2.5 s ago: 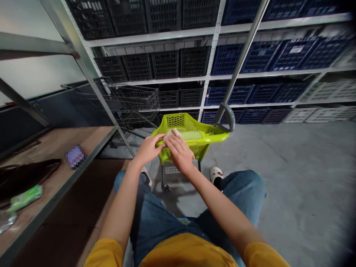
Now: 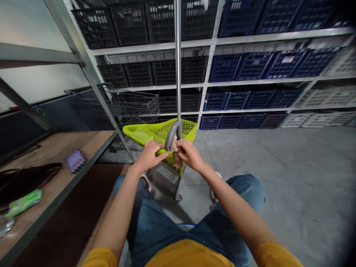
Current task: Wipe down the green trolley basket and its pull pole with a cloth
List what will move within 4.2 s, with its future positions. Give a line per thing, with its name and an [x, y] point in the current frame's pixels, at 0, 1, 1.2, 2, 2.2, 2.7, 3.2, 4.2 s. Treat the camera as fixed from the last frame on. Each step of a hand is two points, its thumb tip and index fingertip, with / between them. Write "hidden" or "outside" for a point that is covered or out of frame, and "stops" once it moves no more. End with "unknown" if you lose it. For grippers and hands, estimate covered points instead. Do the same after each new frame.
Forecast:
green shopping trolley with flag pole: [162, 136] [162, 142] [161, 140] [159, 141] [158, 140] [161, 139] [160, 141] [173, 152]
beige cleaning cloth: [177, 152] [169, 118] [163, 126] [170, 133] [179, 131] [177, 141] [174, 133] [155, 117]
left hand: [168, 154]/[165, 151] [166, 151]/[163, 151] [164, 152]/[162, 152] [163, 152]/[160, 153] [162, 150]/[160, 143] [166, 133]/[166, 127] [166, 134]/[165, 128] [151, 132]/[153, 130]
right hand: [180, 150]/[175, 147] [181, 128]/[172, 122] [172, 142]/[161, 136] [172, 148]/[165, 144] [181, 137]/[178, 133] [177, 142]/[177, 140] [174, 140]/[173, 139] [157, 122]/[157, 121]

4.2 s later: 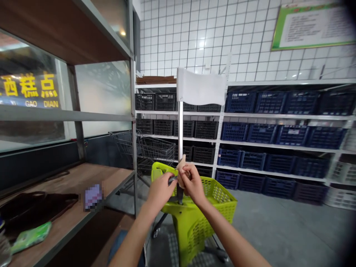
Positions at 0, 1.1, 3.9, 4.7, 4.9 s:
green shopping trolley with flag pole: [194, 208] [195, 183] [200, 200] [198, 208] [196, 206]
beige cleaning cloth: [181, 168] [178, 89] hidden [185, 123] [185, 110]
left hand: [175, 181]/[176, 178] [182, 158]/[184, 158] [181, 101]/[183, 102] [189, 163]/[189, 158] [185, 175]/[186, 171]
right hand: [182, 172]/[183, 172] [177, 99]/[172, 95] unknown

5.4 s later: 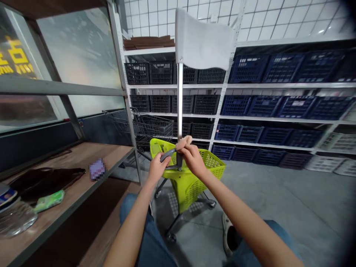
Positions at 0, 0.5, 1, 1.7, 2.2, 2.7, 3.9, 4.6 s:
green shopping trolley with flag pole: [189, 174] [191, 168] [190, 168] [189, 166] [189, 164] [186, 160] [187, 159] [189, 157]
beige cleaning cloth: [184, 142] [175, 150] [182, 158] [182, 176] [170, 173] [171, 179] [175, 184] [182, 157]
left hand: [170, 156]/[169, 156] [157, 152]/[167, 156] [158, 151]/[169, 155] [168, 151]/[167, 153] [159, 144]/[160, 148] [156, 143]/[158, 146] [175, 164]/[174, 158] [172, 164]/[172, 160]
right hand: [183, 154]/[177, 149] [174, 159]/[169, 154] [183, 167]/[179, 162] [181, 183]/[177, 179] [172, 180]/[167, 177] [174, 187]/[169, 185] [176, 189]/[172, 187] [178, 164]/[174, 159]

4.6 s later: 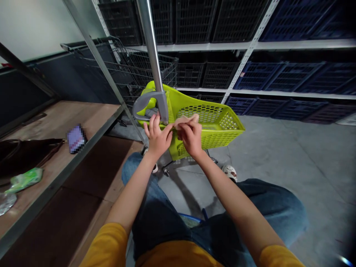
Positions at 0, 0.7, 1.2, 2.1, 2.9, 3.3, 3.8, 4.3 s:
beige cleaning cloth: [186, 121] [184, 126] [207, 138] [178, 140] [180, 150] [182, 142] [184, 157] [180, 161]
left hand: [171, 132]/[172, 126] [169, 133]/[167, 125] [166, 136]/[166, 126] [175, 132]/[182, 129] [180, 133]/[186, 129] [177, 133]/[184, 129] [176, 134]/[183, 129] [182, 135]/[185, 130]
right hand: [179, 132]/[174, 124] [184, 133]/[180, 126] [209, 138]/[206, 131] [177, 148]/[173, 144] [180, 154]/[177, 154] [182, 150]/[179, 148] [187, 160]/[184, 159] [179, 164]/[178, 163]

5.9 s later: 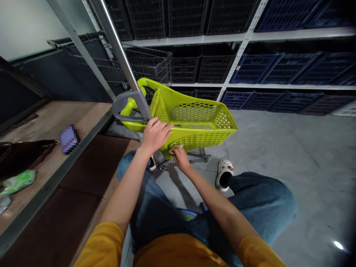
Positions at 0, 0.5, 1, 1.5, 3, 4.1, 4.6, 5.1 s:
green shopping trolley with flag pole: [188, 120] [186, 121] [180, 123] [181, 122] [184, 124] [181, 124] stops
beige cleaning cloth: [175, 149] [180, 127] [207, 138] [182, 135] [225, 141] [215, 144] [187, 145] [211, 149]
left hand: [169, 132]/[173, 127] [167, 132]/[169, 128] [161, 134]/[164, 129] [175, 137]/[177, 133] stops
right hand: [174, 154]/[170, 152] [181, 135]/[179, 130] [208, 139]/[207, 135] [185, 140]/[183, 135] [227, 146]/[225, 143] [214, 148]/[212, 146] [190, 151]/[186, 149] [212, 151]/[212, 151]

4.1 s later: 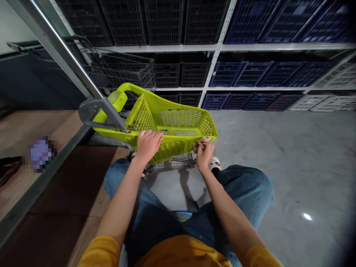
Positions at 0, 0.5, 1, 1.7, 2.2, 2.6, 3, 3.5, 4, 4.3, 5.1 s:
beige cleaning cloth: [201, 142] [176, 146] [199, 147] [180, 149] [176, 143] [202, 140] [171, 146] [206, 144] [170, 153] [175, 143] [175, 146]
left hand: [162, 138]/[163, 136] [162, 138]/[163, 136] [162, 139]/[163, 135] [159, 146]/[163, 132] [159, 145]/[163, 131] [160, 144]/[164, 131] stops
right hand: [201, 146]/[199, 144] [179, 151]/[176, 150] [200, 149]/[200, 149] [182, 152]/[180, 152] [177, 148]/[175, 148] [202, 144]/[201, 143] [172, 151]/[169, 151] [206, 148]/[206, 147] [172, 155]/[171, 154] [175, 148]/[174, 146] [176, 150]/[174, 150]

